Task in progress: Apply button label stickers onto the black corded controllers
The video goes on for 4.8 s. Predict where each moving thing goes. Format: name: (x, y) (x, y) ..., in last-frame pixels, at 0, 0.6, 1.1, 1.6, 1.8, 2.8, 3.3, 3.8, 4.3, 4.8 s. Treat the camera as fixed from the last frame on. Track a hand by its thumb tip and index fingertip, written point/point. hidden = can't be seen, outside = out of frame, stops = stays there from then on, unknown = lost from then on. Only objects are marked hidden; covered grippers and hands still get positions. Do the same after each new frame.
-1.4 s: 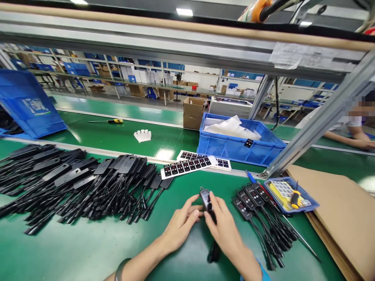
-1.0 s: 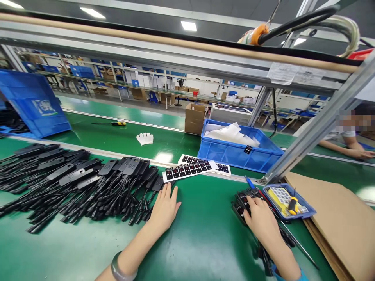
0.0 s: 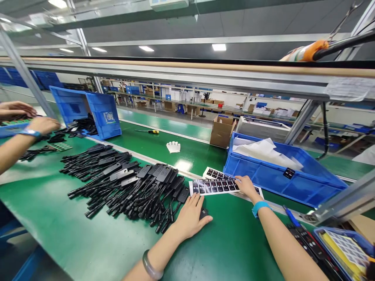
black corded controller: (203, 213) (203, 213) (220, 229) (234, 246) (236, 248) (236, 250) (229, 243) (228, 238) (314, 238) hidden
white sticker backing sheet: (218, 187) (224, 192) (226, 191) (226, 191) (226, 191) (226, 191) (226, 191) (226, 191) (226, 191) (223, 197)
black button label sticker: (236, 185) (259, 186) (243, 237) (237, 246) (238, 248) (237, 251) (229, 243) (228, 238) hidden hidden
black button label sticker: (231, 185) (237, 193) (239, 192) (239, 192) (239, 192) (239, 192) (239, 192) (239, 192) (239, 192) (238, 201)
black button label sticker: (225, 185) (231, 191) (232, 192) (232, 192) (232, 192) (232, 192) (232, 192) (232, 192) (232, 192) (231, 199)
black button label sticker: (220, 186) (225, 191) (226, 191) (226, 191) (226, 191) (226, 191) (226, 191) (226, 191) (226, 191) (224, 197)
black button label sticker: (214, 186) (218, 190) (219, 190) (219, 190) (219, 190) (219, 190) (219, 190) (219, 190) (219, 190) (218, 196)
black button label sticker: (208, 187) (211, 189) (213, 189) (213, 189) (213, 189) (213, 189) (213, 189) (213, 189) (213, 189) (211, 194)
left hand: (211, 217)/(203, 197) (206, 220)/(203, 201) (228, 239)/(222, 234) (242, 270)/(234, 245) (243, 271)/(235, 246) (244, 267)/(235, 250) (228, 237)/(229, 239) (228, 236)/(227, 233) (212, 217)/(213, 201) (209, 214)/(208, 200)
right hand: (234, 179)/(235, 177) (265, 181)/(265, 187) (252, 230)/(250, 234) (241, 235)/(243, 239) (240, 236)/(242, 240) (239, 237)/(244, 236) (222, 260)/(227, 224) (227, 247)/(229, 221) (319, 247)/(309, 231) (248, 195)/(245, 191)

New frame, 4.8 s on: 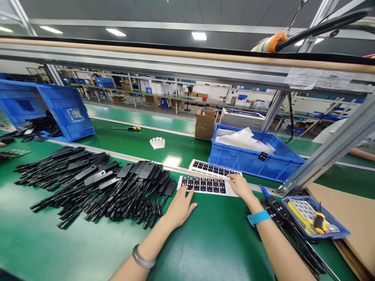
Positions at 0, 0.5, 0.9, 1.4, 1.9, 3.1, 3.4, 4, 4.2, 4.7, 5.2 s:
black corded controller: (170, 188) (170, 188) (175, 192) (181, 197) (212, 222) (218, 230) (217, 231) (211, 226) (210, 225) (266, 209) hidden
black button label sticker: (222, 187) (223, 189) (235, 184) (223, 213) (222, 224) (220, 228) (218, 229) (212, 224) (211, 222) hidden hidden
left hand: (196, 203)/(194, 190) (196, 203)/(195, 191) (179, 195)/(178, 186) (183, 200)/(181, 195) (218, 233)/(216, 218) (222, 239)/(224, 225) (222, 237)/(222, 228) (215, 221)/(214, 217) (214, 220)/(214, 216) (203, 214)/(203, 198) (200, 212)/(197, 196)
right hand: (230, 180)/(228, 178) (223, 178)/(225, 181) (244, 183)/(243, 185) (231, 210)/(230, 210) (226, 212)/(225, 216) (221, 216)/(222, 220) (220, 217)/(223, 205) (215, 223)/(212, 206) (213, 225)/(212, 206) (266, 212)/(260, 205) (231, 188)/(227, 184)

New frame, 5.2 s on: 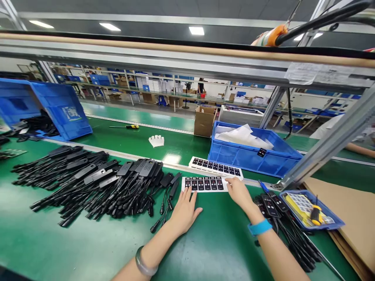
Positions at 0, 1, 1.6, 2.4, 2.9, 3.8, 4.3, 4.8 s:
black corded controller: (173, 189) (168, 182) (211, 221) (218, 222) (219, 222) (215, 219) (213, 218) (261, 200)
black button label sticker: (220, 183) (229, 204) (225, 216) (219, 223) (220, 224) (215, 220) (212, 217) hidden
left hand: (201, 207)/(197, 192) (171, 185)/(166, 185) (219, 223)/(213, 221) (224, 243)/(222, 220) (226, 238)/(223, 220) (213, 219)/(219, 218) (216, 218)/(215, 213) (201, 208)/(200, 193)
right hand: (230, 184)/(226, 180) (238, 200)/(237, 203) (230, 206)/(230, 210) (220, 214)/(221, 216) (220, 214)/(221, 216) (208, 229)/(212, 206) (214, 219)/(210, 204) (257, 201)/(255, 189)

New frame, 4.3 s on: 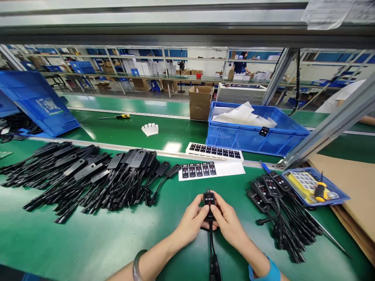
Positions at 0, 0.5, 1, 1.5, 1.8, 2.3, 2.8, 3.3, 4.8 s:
black corded controller: (209, 206) (261, 182) hidden hidden hidden hidden hidden hidden hidden
black corded controller: (173, 171) (173, 171) (173, 171) (173, 171) (173, 171) (171, 171) (210, 204) (216, 209) (213, 208)
black button label sticker: (212, 168) (212, 168) (212, 168) (211, 170) (223, 162) (218, 194) (220, 204) (216, 209) (213, 208)
left hand: (213, 204)/(213, 198) (198, 195)/(197, 179) (194, 196)/(191, 181) (195, 197)/(191, 182) (183, 185)/(182, 173) (173, 176)/(171, 172) (214, 215)/(210, 203) (220, 224)/(216, 203) (209, 210)/(211, 205)
right hand: (212, 205)/(208, 190) (257, 183)/(255, 171) (252, 177)/(248, 169) (213, 162)/(212, 164) (232, 161)/(229, 161) (227, 190)/(226, 191) (223, 195)/(223, 196) (218, 199)/(218, 200) (206, 217)/(208, 197)

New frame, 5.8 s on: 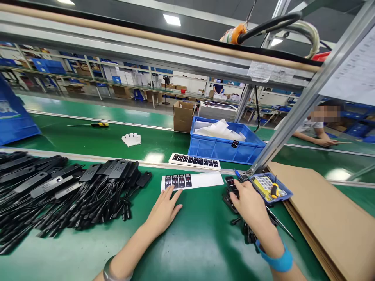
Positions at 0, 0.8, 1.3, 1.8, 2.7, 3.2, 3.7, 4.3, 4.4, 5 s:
black corded controller: hidden hidden hidden (145, 179) (198, 214) (198, 215) (199, 216) (194, 214) (193, 212) (192, 205)
black button label sticker: (188, 180) (188, 182) (201, 184) (203, 200) (201, 212) (199, 214) (200, 216) (194, 214) (193, 211) (192, 205)
left hand: (179, 204)/(181, 191) (179, 206)/(179, 193) (151, 185)/(152, 173) (151, 183)/(144, 172) (201, 227)/(199, 211) (202, 225)/(201, 213) (203, 227)/(200, 214) (192, 213)/(195, 212) (191, 210)/(195, 210) (187, 203)/(194, 198)
right hand: (232, 191)/(232, 181) (191, 176)/(188, 175) (210, 181)/(209, 183) (212, 194)/(211, 196) (205, 202)/(205, 204) (201, 205)/(202, 206) (200, 205)/(202, 208) (191, 221)/(193, 202) (188, 229)/(192, 198) (193, 214)/(193, 193)

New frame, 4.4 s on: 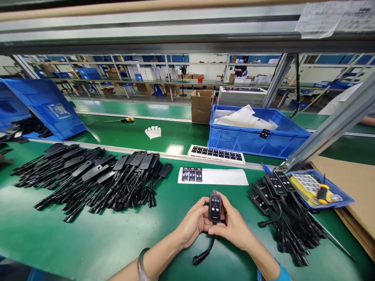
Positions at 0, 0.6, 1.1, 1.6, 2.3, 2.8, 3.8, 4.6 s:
black corded controller: (215, 208) (214, 201) (285, 179) hidden hidden hidden hidden hidden
black corded controller: (165, 170) (165, 170) (165, 170) (165, 170) (168, 170) (171, 170) (220, 214) (221, 216)
black button label sticker: (215, 208) (214, 201) (285, 179) hidden hidden hidden hidden hidden
black button label sticker: (199, 175) (199, 175) (199, 175) (198, 175) (217, 180) (220, 193) (221, 215) (222, 216)
left hand: (213, 206)/(216, 206) (208, 199)/(215, 193) (208, 209)/(213, 200) (197, 201)/(196, 185) (170, 180)/(170, 168) (168, 175)/(166, 170) (226, 232)/(222, 207) (227, 228)/(223, 210)
right hand: (210, 225)/(213, 193) (215, 209)/(214, 188) (290, 182)/(287, 176) (223, 172)/(217, 171) (226, 180)/(224, 181) (231, 194)/(229, 195) (224, 201)/(225, 206) (222, 203)/(225, 207)

